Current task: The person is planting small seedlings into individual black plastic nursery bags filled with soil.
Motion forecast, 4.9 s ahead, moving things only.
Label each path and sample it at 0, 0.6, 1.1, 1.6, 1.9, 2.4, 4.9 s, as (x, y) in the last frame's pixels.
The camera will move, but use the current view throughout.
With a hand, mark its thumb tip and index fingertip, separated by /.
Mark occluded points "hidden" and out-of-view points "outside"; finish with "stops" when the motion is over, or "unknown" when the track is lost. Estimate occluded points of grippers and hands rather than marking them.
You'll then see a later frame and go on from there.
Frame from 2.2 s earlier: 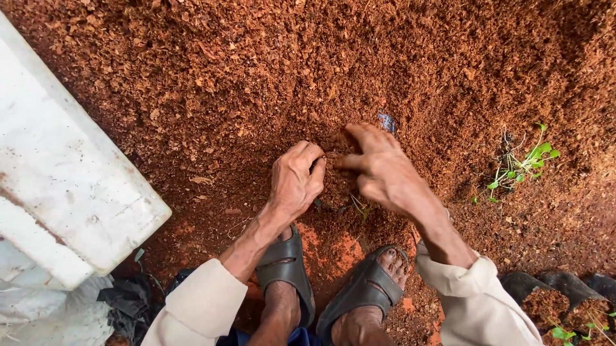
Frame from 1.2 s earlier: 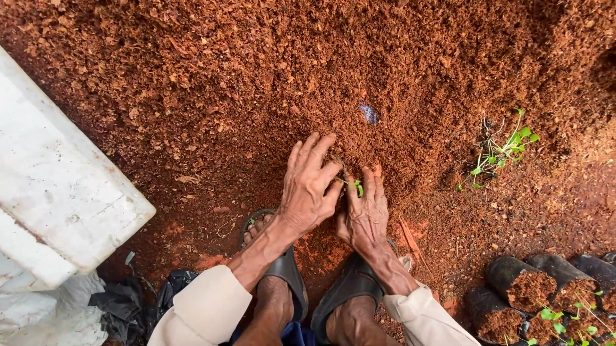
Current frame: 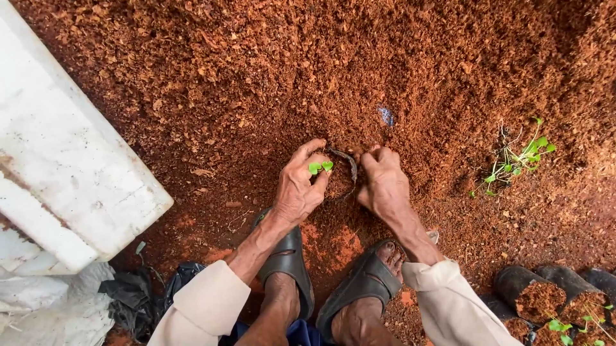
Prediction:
black plastic nursery bag: (334, 175) (331, 177) (330, 177) (331, 180) (331, 183) (343, 192) outside
small green seedling: (321, 167) (317, 161) (315, 162) (334, 191) (335, 184) (364, 193) outside
left hand: (324, 174)/(330, 169) (320, 182)/(327, 161) (312, 188)/(302, 151) (319, 184)/(330, 174) (313, 191)/(320, 166) (301, 256)/(314, 234) (295, 199)/(301, 181)
right hand: (359, 170)/(371, 155) (355, 218)/(348, 186) (358, 226)/(338, 197) (362, 196)/(348, 174) (364, 199)/(352, 171) (369, 198)/(360, 171) outside

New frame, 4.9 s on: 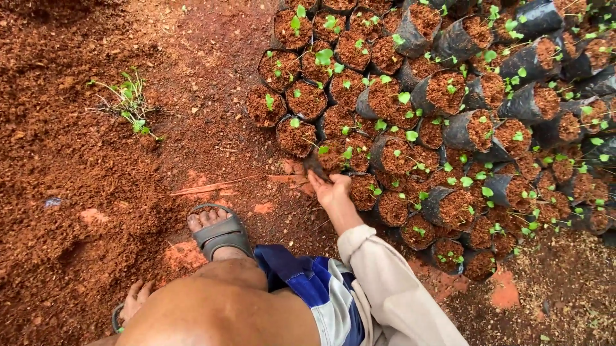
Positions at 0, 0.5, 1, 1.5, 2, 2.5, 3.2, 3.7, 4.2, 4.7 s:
small green seedling: (334, 152) (320, 160) (320, 160) (320, 160) hidden hidden hidden hidden hidden hidden
right hand: (328, 176)/(327, 175) (293, 215)/(284, 209) (247, 243)/(234, 230) (160, 259)/(147, 261) (127, 238)/(137, 238) (42, 285)/(61, 284) (85, 174)/(70, 170) (113, 204)/(92, 192) (44, 215)/(43, 218) (32, 240)/outside

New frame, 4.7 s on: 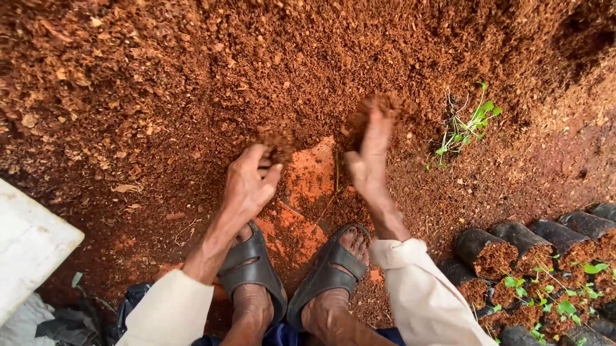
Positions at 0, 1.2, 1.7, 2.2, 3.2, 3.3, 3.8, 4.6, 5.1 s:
black plastic nursery bag: (135, 298) (135, 298) (166, 274) outside outside outside (257, 266) (309, 152) (307, 148)
left hand: (277, 168)/(276, 149) (67, 345)/(75, 337) (153, 284)/(152, 282) outside outside outside/(106, 344) outside/(79, 321) (281, 163)/(296, 156) (275, 156)/(286, 150)

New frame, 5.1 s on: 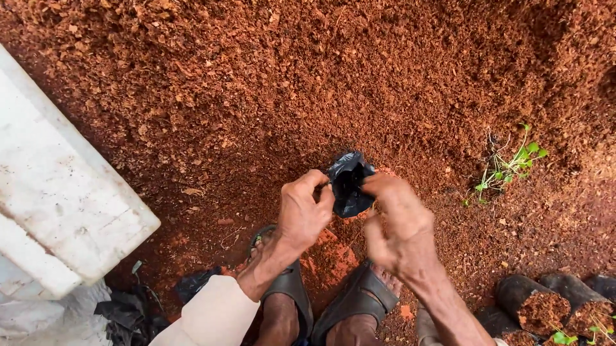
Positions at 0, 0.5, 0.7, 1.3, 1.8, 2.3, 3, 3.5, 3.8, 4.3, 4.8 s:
black plastic nursery bag: (350, 185) (351, 171) (345, 175) (343, 183) (341, 186) (344, 179) (302, 213) (330, 191) (331, 186) (336, 191) (338, 189)
left hand: (324, 188)/(333, 184) (327, 187)/(344, 172) (311, 191)/(327, 181) (308, 201)/(332, 162) (307, 212)/(333, 164) (310, 212)/(337, 169) (264, 242)/(292, 194) (305, 213)/(322, 164) (308, 209)/(321, 168) (310, 209)/(329, 169) (323, 197)/(334, 172)
right hand: (377, 216)/(362, 189) (372, 206)/(358, 191) (369, 212)/(354, 197) (363, 221)/(343, 204) (347, 231)/(346, 199) (356, 209)/(343, 185) (317, 148)/(315, 145) (386, 211)/(369, 182) (349, 202)/(330, 179) (394, 169)/(381, 144) outside

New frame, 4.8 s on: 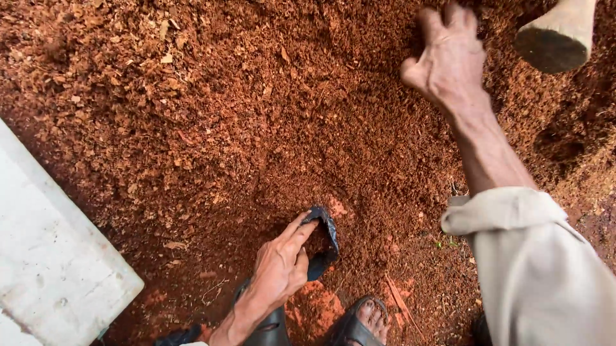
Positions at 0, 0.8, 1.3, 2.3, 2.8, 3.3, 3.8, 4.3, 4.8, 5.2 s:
black plastic nursery bag: (320, 242) (317, 244) (317, 234) (313, 232) (315, 230) (320, 230) (314, 229) (316, 226) (317, 223) (315, 230)
left hand: (304, 251)/(315, 225) (298, 247)/(311, 220) (299, 251)/(311, 219) (298, 249)/(309, 209) (293, 248)/(304, 216) (288, 248)/(306, 218) (292, 242)/(302, 216) (292, 248)/(302, 214) (298, 242)/(294, 203) (294, 237)/(300, 206)
right hand: (421, 61)/(423, 12) (377, 199)/(382, 164) (326, 279)/(312, 229) (344, 257)/(329, 231) (342, 285)/(308, 242) (363, 233)/(365, 184) (353, 253)/(344, 227) (347, 239)/(333, 209) (326, 251)/(330, 243) (337, 256)/(328, 245)

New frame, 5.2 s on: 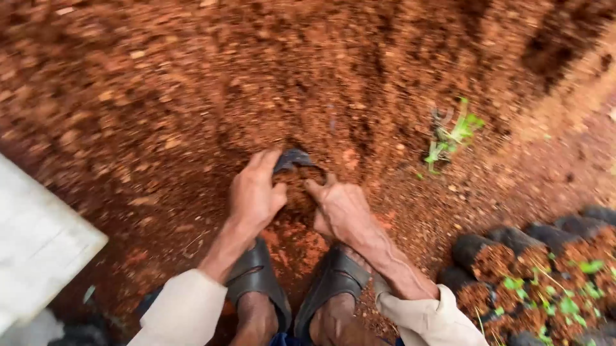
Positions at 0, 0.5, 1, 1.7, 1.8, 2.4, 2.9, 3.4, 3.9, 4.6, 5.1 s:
black plastic nursery bag: (297, 176) (287, 183) (288, 183) (288, 183) (287, 182) (291, 183) (289, 179) (294, 175) (294, 171) (296, 175) (295, 169)
small green seedling: hidden (427, 168) (435, 166) (381, 175) (348, 172) (347, 170) (323, 162) (287, 154) (280, 164) (279, 164) (288, 162)
left hand: (277, 186)/(280, 153) (278, 191)/(273, 154) (270, 186)/(276, 153) (273, 187)/(277, 154) (275, 187)/(276, 154) (274, 189)/(277, 152) (279, 190)/(278, 151) (295, 184)/(279, 149) (289, 172)/(270, 141) (285, 183)/(271, 142) (286, 178)/(267, 148)
right hand: (322, 199)/(313, 190) (448, 182)/(441, 163) (446, 198)/(435, 176) (455, 195)/(436, 170) (447, 193)/(428, 171) (359, 190)/(359, 179) (325, 206)/(309, 191) (336, 182)/(328, 152) (349, 194)/(342, 175) (321, 214)/(305, 180) (442, 23)/outside

